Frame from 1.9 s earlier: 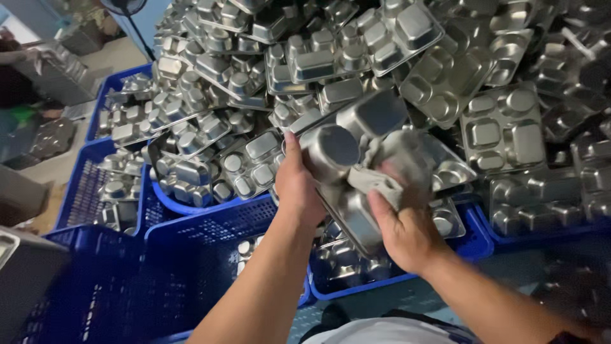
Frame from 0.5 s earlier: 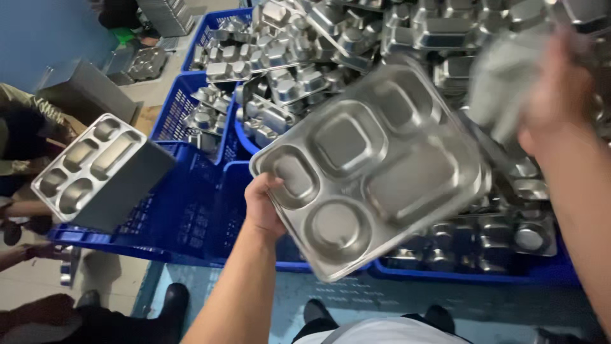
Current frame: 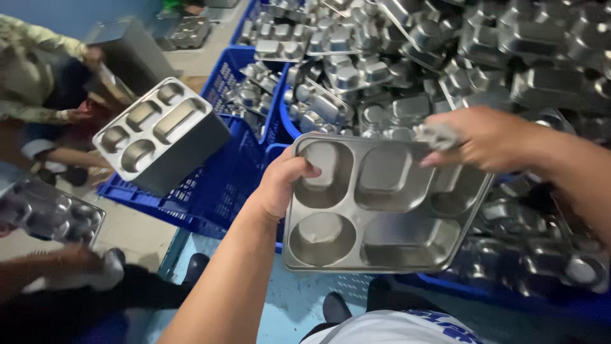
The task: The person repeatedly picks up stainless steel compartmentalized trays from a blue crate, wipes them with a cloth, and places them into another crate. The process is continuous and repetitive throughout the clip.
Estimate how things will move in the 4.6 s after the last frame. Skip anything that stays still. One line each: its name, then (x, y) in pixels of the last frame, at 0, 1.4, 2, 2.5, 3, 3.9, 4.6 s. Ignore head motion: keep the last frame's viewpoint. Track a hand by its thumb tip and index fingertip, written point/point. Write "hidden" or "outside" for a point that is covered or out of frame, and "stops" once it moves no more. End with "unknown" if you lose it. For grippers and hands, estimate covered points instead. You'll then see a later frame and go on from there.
grey wiping cloth: (439, 137) (202, 96) (177, 111) (203, 94) (308, 141) (439, 202) (447, 148)
steel compartment tray: (384, 203) (187, 140) (163, 123) (134, 123) (124, 124) (124, 124) hidden
left hand: (310, 168)/(327, 145) (107, 133)/(118, 118) (119, 140)/(95, 140) (154, 116)/(135, 103) (306, 116)/(317, 114) (438, 197)/(455, 169) (416, 101)/(436, 119)
right hand: (423, 164)/(430, 154) (187, 108)/(201, 82) (192, 120)/(177, 101) (204, 73)/(204, 74) (343, 107)/(363, 111) (493, 191)/(480, 175) (553, 157)/(542, 144)

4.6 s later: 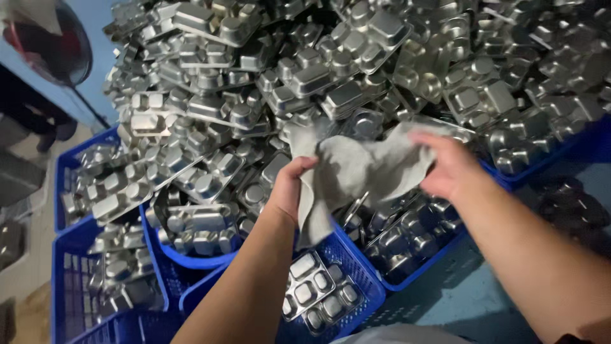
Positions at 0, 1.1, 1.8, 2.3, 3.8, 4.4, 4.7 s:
grey wiping cloth: (358, 170) (427, 158) (472, 135) (521, 130) (473, 112) (400, 178) (374, 218)
steel compartment tray: (444, 130) (444, 130) (444, 130) (408, 124) (386, 110) (282, 216) (265, 221)
left hand: (312, 155)/(334, 156) (359, 168)/(354, 165) (509, 147)/(504, 144) (440, 140)/(429, 142) (348, 135)/(354, 121) (254, 210)/(240, 206) (257, 210)/(237, 198)
right hand: (420, 132)/(406, 126) (486, 144)/(480, 132) (490, 129)/(478, 140) (535, 122)/(521, 128) (475, 90)/(454, 103) (400, 161)/(387, 172) (368, 208)/(362, 208)

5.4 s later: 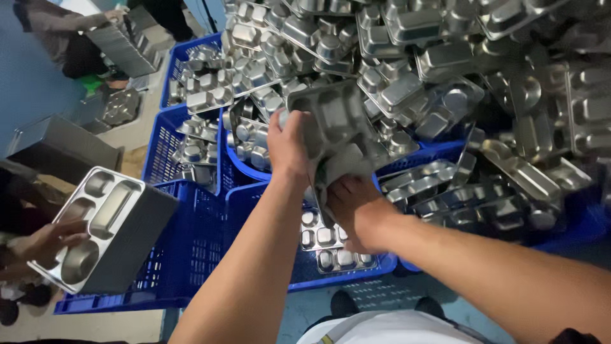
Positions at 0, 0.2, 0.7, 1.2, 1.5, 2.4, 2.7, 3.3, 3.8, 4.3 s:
grey wiping cloth: (342, 167) (337, 211) (398, 142) (377, 179) (366, 93) (303, 124) (306, 147) (332, 98) (291, 163) (303, 150)
steel compartment tray: (334, 141) (338, 123) (356, 105) (313, 127) (302, 135) (320, 138) (345, 123) (236, 112) (171, 136) (170, 151)
left hand: (300, 114)/(293, 106) (295, 111)/(292, 98) (287, 101)/(312, 85) (246, 124)/(275, 108) (245, 125)/(272, 116) (297, 117)/(307, 99) (283, 99)/(300, 103) (196, 110)/(227, 103) (164, 123)/(203, 119) (157, 140)/(197, 130)
right hand: (337, 224)/(341, 204) (325, 195)/(322, 189) (365, 106)/(377, 151) (351, 122)/(347, 131) (338, 120)/(363, 87) (295, 108)/(295, 126) (294, 189)/(297, 139) (302, 98)/(315, 101) (281, 133)/(296, 155) (259, 167)/(294, 162)

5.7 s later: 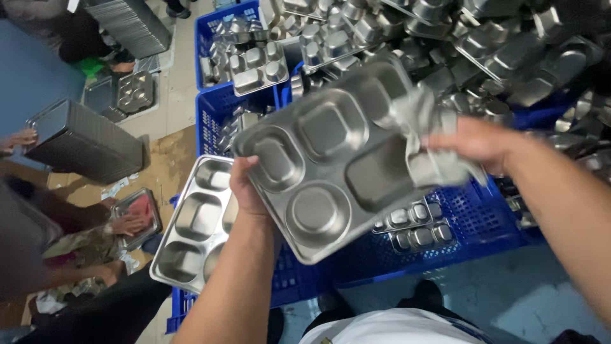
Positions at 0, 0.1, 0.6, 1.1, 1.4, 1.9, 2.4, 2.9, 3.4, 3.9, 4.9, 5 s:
grey wiping cloth: (432, 139) (418, 154) (296, 260) (303, 175) (290, 229) (482, 208) (607, 211) outside outside outside outside outside
steel compartment tray: (332, 155) (310, 145) (236, 197) (254, 215) (246, 215) (201, 260) stops
left hand: (251, 157)/(270, 133) (238, 156)/(261, 136) (180, 234)/(193, 216) (258, 212)/(242, 198) (258, 200)/(237, 189) (481, 179)/(485, 177) (602, 165)/(584, 168) outside (600, 110)/outside outside outside outside
right hand: (420, 139)/(414, 139) (408, 145)/(401, 146) (287, 250)/(285, 252) (262, 217)/(287, 185) (282, 211)/(280, 216) (518, 186)/(510, 183) outside outside outside outside outside outside

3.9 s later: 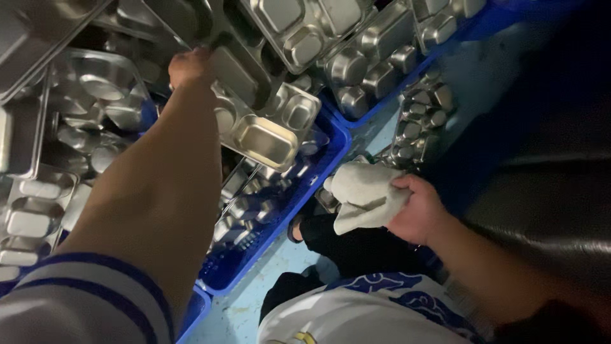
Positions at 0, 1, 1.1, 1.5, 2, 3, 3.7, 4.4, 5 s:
grey wiping cloth: (366, 196) (285, 245) (274, 279) outside outside outside outside outside outside
left hand: (207, 49)/(204, 49) outside outside outside outside outside outside outside outside
right hand: (399, 180)/(371, 175) (290, 258)/(284, 234) (276, 294)/(274, 274) outside outside outside outside outside outside

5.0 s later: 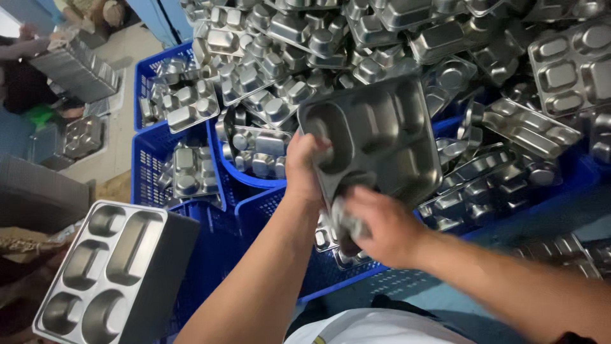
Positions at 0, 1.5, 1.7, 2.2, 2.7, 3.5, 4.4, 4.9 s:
grey wiping cloth: (347, 220) (463, 112) (406, 147) (408, 162) (405, 104) (279, 182) (308, 122) (236, 212)
steel compartment tray: (370, 158) (316, 140) (323, 143) (319, 152) (334, 153) (319, 169) (196, 164) (177, 219)
left hand: (321, 141)/(326, 126) (250, 149)/(272, 134) (269, 154)/(283, 118) (253, 148)/(275, 132) (265, 141)/(293, 126) (259, 141)/(284, 138) (126, 199)/(148, 175) (136, 271)/(121, 268)
right hand: (357, 227)/(342, 209) (435, 146)/(447, 129) (416, 196)/(412, 161) (440, 149)/(419, 152) (421, 139)/(407, 111) (296, 210)/(292, 154) (322, 119)/(306, 108) (239, 207)/(232, 195)

